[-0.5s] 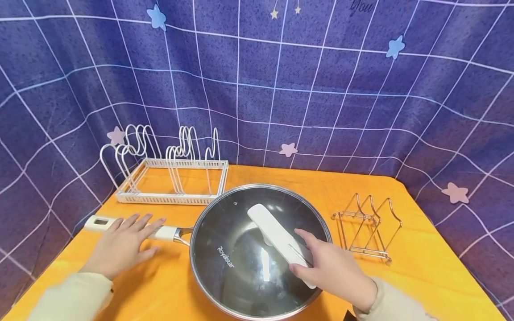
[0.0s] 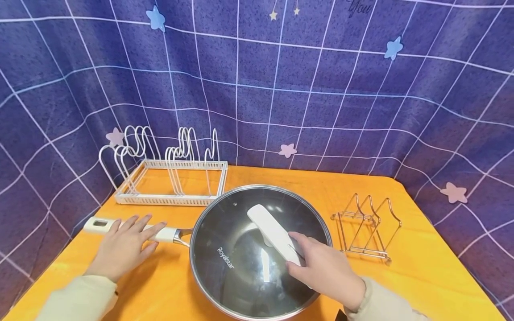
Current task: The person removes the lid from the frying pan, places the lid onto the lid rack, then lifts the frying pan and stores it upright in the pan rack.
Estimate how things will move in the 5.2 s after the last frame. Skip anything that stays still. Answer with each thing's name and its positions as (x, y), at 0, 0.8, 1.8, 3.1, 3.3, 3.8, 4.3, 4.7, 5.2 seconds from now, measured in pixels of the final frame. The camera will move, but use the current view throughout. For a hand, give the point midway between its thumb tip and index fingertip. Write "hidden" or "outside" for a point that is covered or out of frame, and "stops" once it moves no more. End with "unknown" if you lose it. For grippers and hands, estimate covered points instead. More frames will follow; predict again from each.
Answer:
glass lid with white handle: (261, 251) (262, 250) (262, 249) (261, 249) (261, 248) (272, 238) (275, 227) (290, 216) (321, 208)
left hand: (157, 233) (157, 234) (157, 235) (158, 235) (158, 235) (158, 235) (158, 234) (172, 234) (223, 223)
right hand: (283, 249) (282, 248) (284, 247) (284, 248) (284, 248) (290, 245) (297, 243) (316, 242) (347, 241)

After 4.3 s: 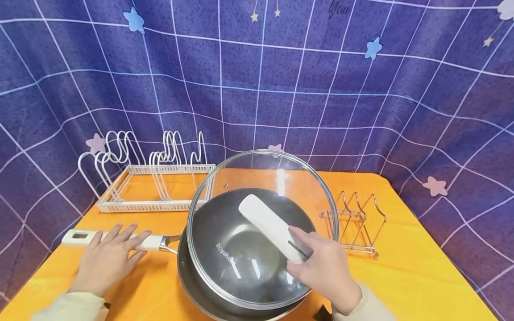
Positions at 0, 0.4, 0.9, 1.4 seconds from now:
glass lid with white handle: (263, 228) (277, 217) (307, 207) (352, 203)
left hand: (143, 241) (158, 240) (210, 227) (242, 224)
right hand: (285, 243) (303, 241) (333, 239) (373, 241)

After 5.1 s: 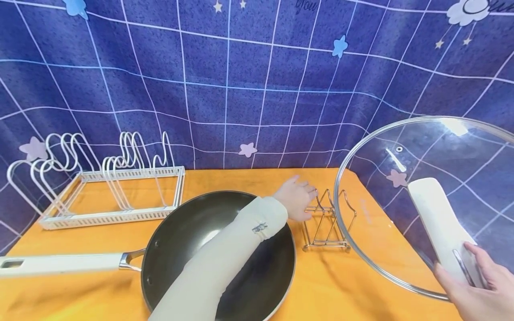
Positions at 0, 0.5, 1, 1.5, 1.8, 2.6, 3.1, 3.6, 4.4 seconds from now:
glass lid with white handle: (434, 210) (435, 211) (432, 212) (427, 209) (425, 204) (425, 201) (421, 197) (417, 200) (415, 205)
left hand: (310, 206) (314, 217) stops
right hand: (449, 253) (450, 254) (449, 249) (436, 243) (431, 239) (426, 231) (421, 227) (415, 226) (411, 227)

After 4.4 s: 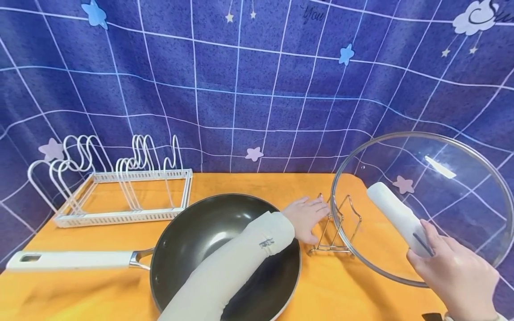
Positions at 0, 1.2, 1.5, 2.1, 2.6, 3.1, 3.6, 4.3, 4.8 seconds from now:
glass lid with white handle: (422, 210) (411, 218) (410, 218) (406, 214) (402, 210) (401, 208) (399, 206) (395, 204) (394, 204)
right hand: (418, 231) (405, 234) (404, 232) (399, 230) (395, 223) (391, 219) (386, 217) (381, 212) (374, 217)

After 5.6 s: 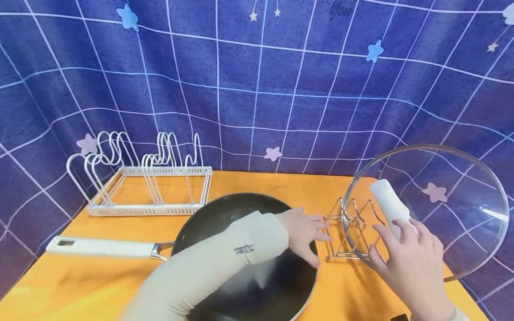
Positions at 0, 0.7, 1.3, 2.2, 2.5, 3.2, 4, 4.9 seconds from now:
black frying pan with white handle: (243, 260) (243, 260) (243, 260) (243, 260) (243, 259) (243, 258) (254, 246) (253, 244)
left hand: (322, 253) (224, 244) (141, 233) (149, 246) (155, 248) (157, 253) (167, 241) (140, 255)
right hand: (371, 236) (322, 259) (311, 267) (306, 278) (305, 282) (304, 287) (311, 266) (305, 264)

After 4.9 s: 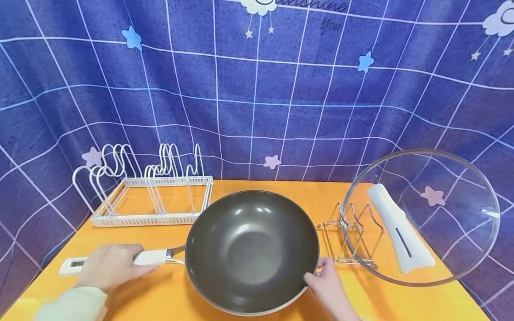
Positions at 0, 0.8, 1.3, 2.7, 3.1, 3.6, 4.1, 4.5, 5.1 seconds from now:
black frying pan with white handle: (252, 252) (255, 241) (262, 231) (260, 219) (259, 212) (259, 213) (260, 208) (261, 201) (260, 202)
left hand: (142, 265) (144, 260) (158, 254) (162, 248) (167, 245) (170, 248) (175, 250) (180, 244) (165, 262)
right hand: (304, 271) (309, 256) (315, 242) (300, 240) (298, 231) (288, 240) (283, 234) (289, 224) (246, 240)

